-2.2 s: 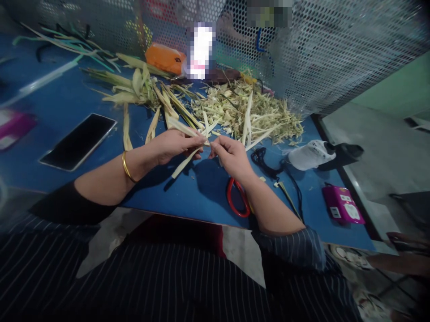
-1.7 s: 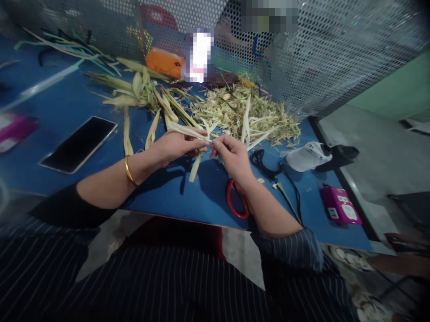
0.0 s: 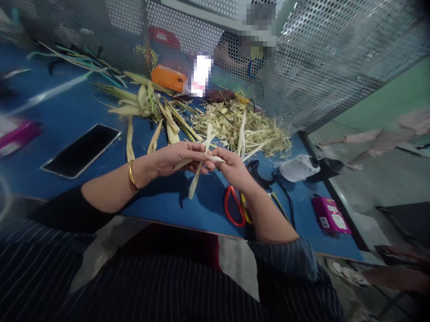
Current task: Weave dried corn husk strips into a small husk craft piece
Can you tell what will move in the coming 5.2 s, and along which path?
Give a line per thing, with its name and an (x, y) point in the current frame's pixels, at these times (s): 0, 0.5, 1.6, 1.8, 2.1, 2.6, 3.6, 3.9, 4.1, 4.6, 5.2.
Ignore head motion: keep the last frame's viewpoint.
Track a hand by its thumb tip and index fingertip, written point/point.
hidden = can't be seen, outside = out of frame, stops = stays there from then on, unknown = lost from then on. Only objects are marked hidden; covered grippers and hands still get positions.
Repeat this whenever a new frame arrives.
woven corn husk strip piece: (205, 156) (205, 151) (209, 168) (209, 172) (206, 159) (206, 157) (209, 158) (202, 154) (201, 153) (208, 157) (205, 153)
left hand: (213, 157)/(211, 159) (212, 151)/(211, 153) (214, 168)/(211, 177) (212, 174)/(208, 182) (207, 163)/(208, 167) (210, 159)/(204, 161) (212, 157)/(210, 155) (205, 148)/(201, 147) (205, 149)/(198, 147) (213, 161)/(209, 161) (210, 153)/(203, 154)
right hand: (210, 159)/(211, 164) (214, 158)/(209, 162) (210, 157)/(211, 161) (215, 153)/(220, 161) (212, 159)/(212, 162) (210, 161)/(208, 162) (213, 155)/(216, 160) (210, 163)/(208, 161) (208, 164)/(200, 160) (215, 156)/(218, 161) (210, 159)/(211, 158)

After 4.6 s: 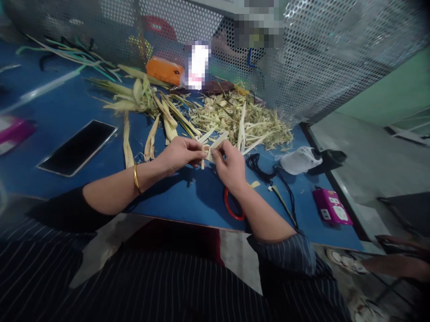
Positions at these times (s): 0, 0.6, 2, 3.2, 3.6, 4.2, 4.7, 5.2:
woven corn husk strip piece: (207, 151) (204, 147) (207, 149) (213, 170) (214, 166) (203, 156) (200, 150) (202, 150)
left hand: (212, 156)/(208, 156) (208, 147)/(202, 148) (207, 153)/(206, 150) (210, 175)/(212, 180) (217, 173)/(212, 177) (210, 158)/(205, 160) (212, 150)/(204, 152) (209, 145)/(204, 148)
right hand: (214, 150)/(217, 156) (208, 153)/(210, 153) (213, 151)/(215, 159) (215, 145)/(219, 153) (221, 140)/(222, 150) (207, 164)/(202, 161) (199, 173)/(198, 178) (208, 153)/(211, 159)

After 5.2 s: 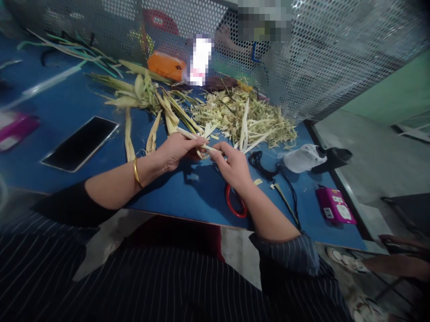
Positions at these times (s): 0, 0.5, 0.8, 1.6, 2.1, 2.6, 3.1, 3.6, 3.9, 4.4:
woven corn husk strip piece: (204, 147) (206, 149) (209, 154) (210, 161) (216, 166) (207, 145) (207, 144) (206, 145) (206, 146) (212, 154)
left hand: (211, 141)/(206, 145) (214, 150)/(207, 149) (217, 153)/(212, 158) (217, 165)/(210, 168) (220, 169)/(217, 173) (217, 147)/(214, 148) (212, 145)/(211, 141) (217, 149)/(208, 153) (214, 147)/(204, 153) (216, 151)/(205, 161)
right hand: (210, 150)/(213, 156) (219, 144)/(219, 156) (214, 146)/(216, 155) (216, 145)/(218, 142) (215, 146)/(222, 154) (212, 150)/(216, 161) (208, 154)/(210, 165) (212, 151)/(214, 162) (215, 150)/(217, 162) (218, 144)/(218, 153)

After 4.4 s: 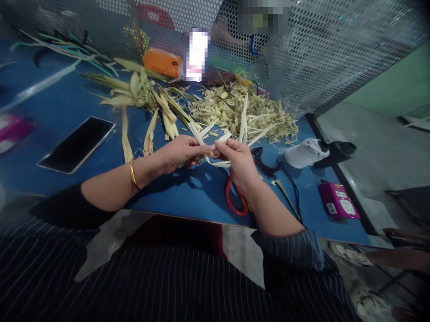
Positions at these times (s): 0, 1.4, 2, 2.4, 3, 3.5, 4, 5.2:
woven corn husk strip piece: (210, 151) (211, 158) (213, 161) (206, 141) (207, 145) (206, 140) (215, 144) (205, 146)
left hand: (214, 149)/(204, 159) (219, 153)/(218, 167) (217, 166)/(210, 174) (209, 136)/(213, 140) (212, 145)/(213, 151) (214, 142)/(210, 143) (201, 132)/(210, 142) (211, 142)/(206, 146)
right hand: (216, 141)/(217, 151) (229, 133)/(223, 137) (215, 143)/(215, 150) (215, 143)/(210, 144) (208, 149)/(208, 156) (213, 145)/(211, 139) (226, 137)/(224, 141) (208, 155)/(212, 164)

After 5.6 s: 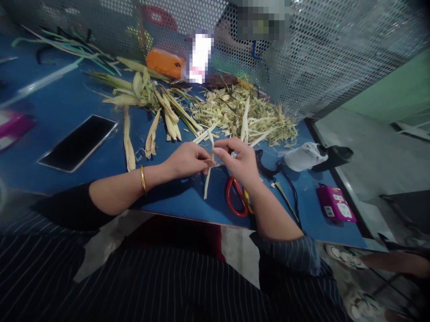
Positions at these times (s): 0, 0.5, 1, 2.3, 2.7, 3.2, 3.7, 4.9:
woven corn husk strip piece: (212, 161) (210, 151) (206, 151) (204, 144) (210, 152) (211, 152) (207, 146) (210, 148)
left hand: (215, 163)/(207, 174) (212, 150)/(211, 155) (214, 147)/(211, 152) (210, 142)/(205, 146) (212, 155)/(209, 161) (217, 159)/(211, 162) (214, 146)/(207, 150) (213, 151)/(210, 149)
right hand: (213, 149)/(215, 150) (219, 149)/(217, 152) (211, 155)/(206, 154) (215, 153)/(209, 137) (215, 149)/(215, 153) (216, 148)/(220, 155) (212, 153)/(212, 155) (215, 150)/(217, 155)

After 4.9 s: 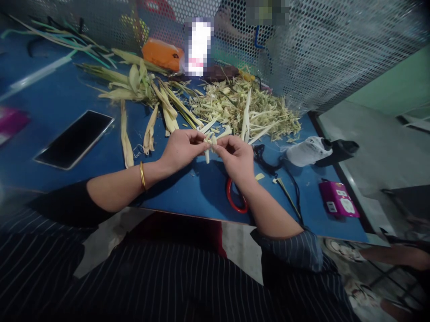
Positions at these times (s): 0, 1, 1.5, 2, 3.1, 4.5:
woven corn husk strip piece: (210, 143) (213, 158) (214, 161) (208, 148) (201, 141) (210, 150)
left hand: (213, 146)/(209, 144) (212, 163)/(209, 169) (220, 168)/(214, 172) (213, 148)/(209, 153) (215, 139)/(209, 140) (218, 148)/(214, 154)
right hand: (215, 145)/(218, 150) (216, 145)/(219, 150) (215, 142)/(218, 150) (216, 146)/(213, 143) (201, 164)/(198, 165) (217, 139)/(219, 150)

